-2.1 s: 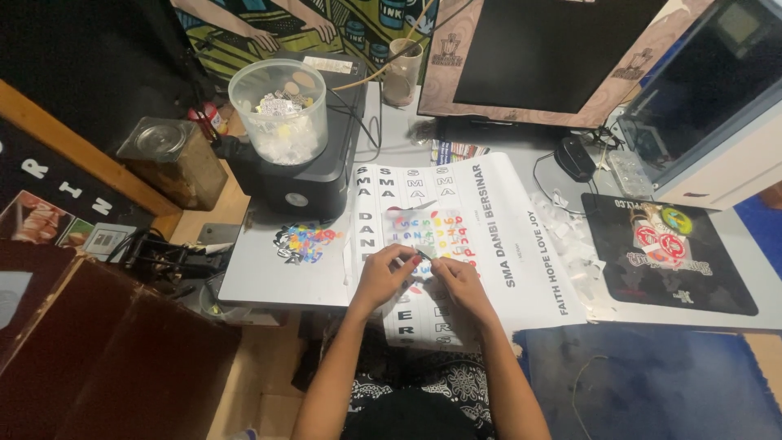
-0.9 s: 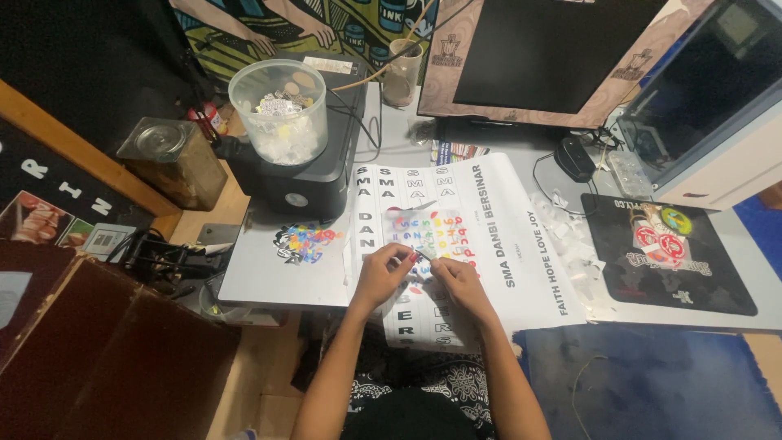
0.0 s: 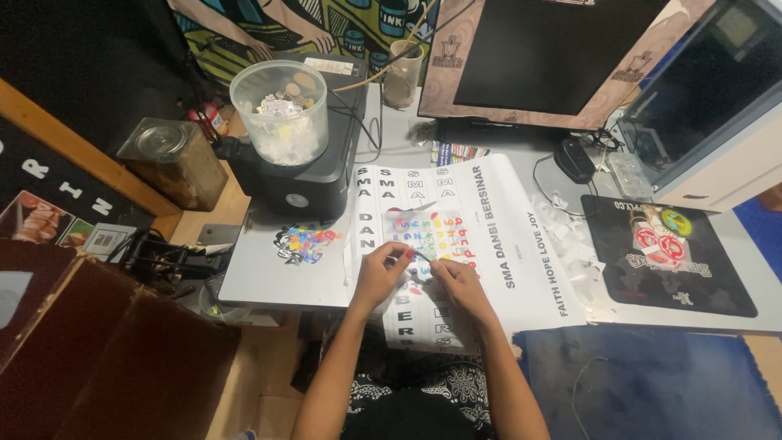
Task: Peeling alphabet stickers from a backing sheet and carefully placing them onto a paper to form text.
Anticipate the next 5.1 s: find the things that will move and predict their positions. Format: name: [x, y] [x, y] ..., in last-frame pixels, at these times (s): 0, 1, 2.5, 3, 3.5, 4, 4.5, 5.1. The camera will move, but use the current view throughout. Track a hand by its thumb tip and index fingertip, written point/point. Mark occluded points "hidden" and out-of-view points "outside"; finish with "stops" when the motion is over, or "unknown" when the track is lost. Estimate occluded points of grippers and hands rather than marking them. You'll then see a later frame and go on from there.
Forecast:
left hand: [415, 252]/[413, 253] [423, 257]/[417, 260] [422, 264]/[420, 264] [418, 259]/[418, 258] [419, 258]/[417, 259] [419, 259]/[417, 256] [422, 259]/[416, 257] [426, 266]/[420, 263]

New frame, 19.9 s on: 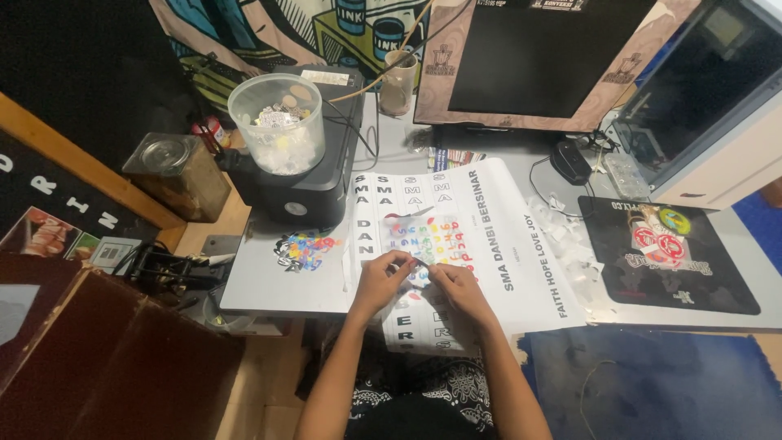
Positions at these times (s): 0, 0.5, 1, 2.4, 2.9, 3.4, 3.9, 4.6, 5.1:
small scissors: [425, 264] [425, 264] [426, 265] [425, 264] [425, 264] [425, 264] [429, 260] [451, 248] [448, 251]
small pink letter sticker: [413, 260] [413, 261] [417, 265] [414, 263] [412, 263] [409, 259] [409, 259] [392, 254] [325, 244]
left hand: [416, 263]/[414, 264] [418, 263]/[415, 264] [423, 268]/[418, 269] [418, 266]/[416, 266] [418, 264]/[416, 265] [413, 259]/[413, 261] [413, 258]/[413, 259] [389, 249]/[395, 251] [322, 247]/[323, 245]
right hand: [430, 269]/[436, 289] [430, 268]/[437, 289] [429, 268]/[435, 289] [431, 266]/[437, 288] [431, 267]/[437, 289] [431, 268]/[437, 290] [434, 264]/[435, 285] [460, 249]/[442, 267] [456, 251]/[440, 273]

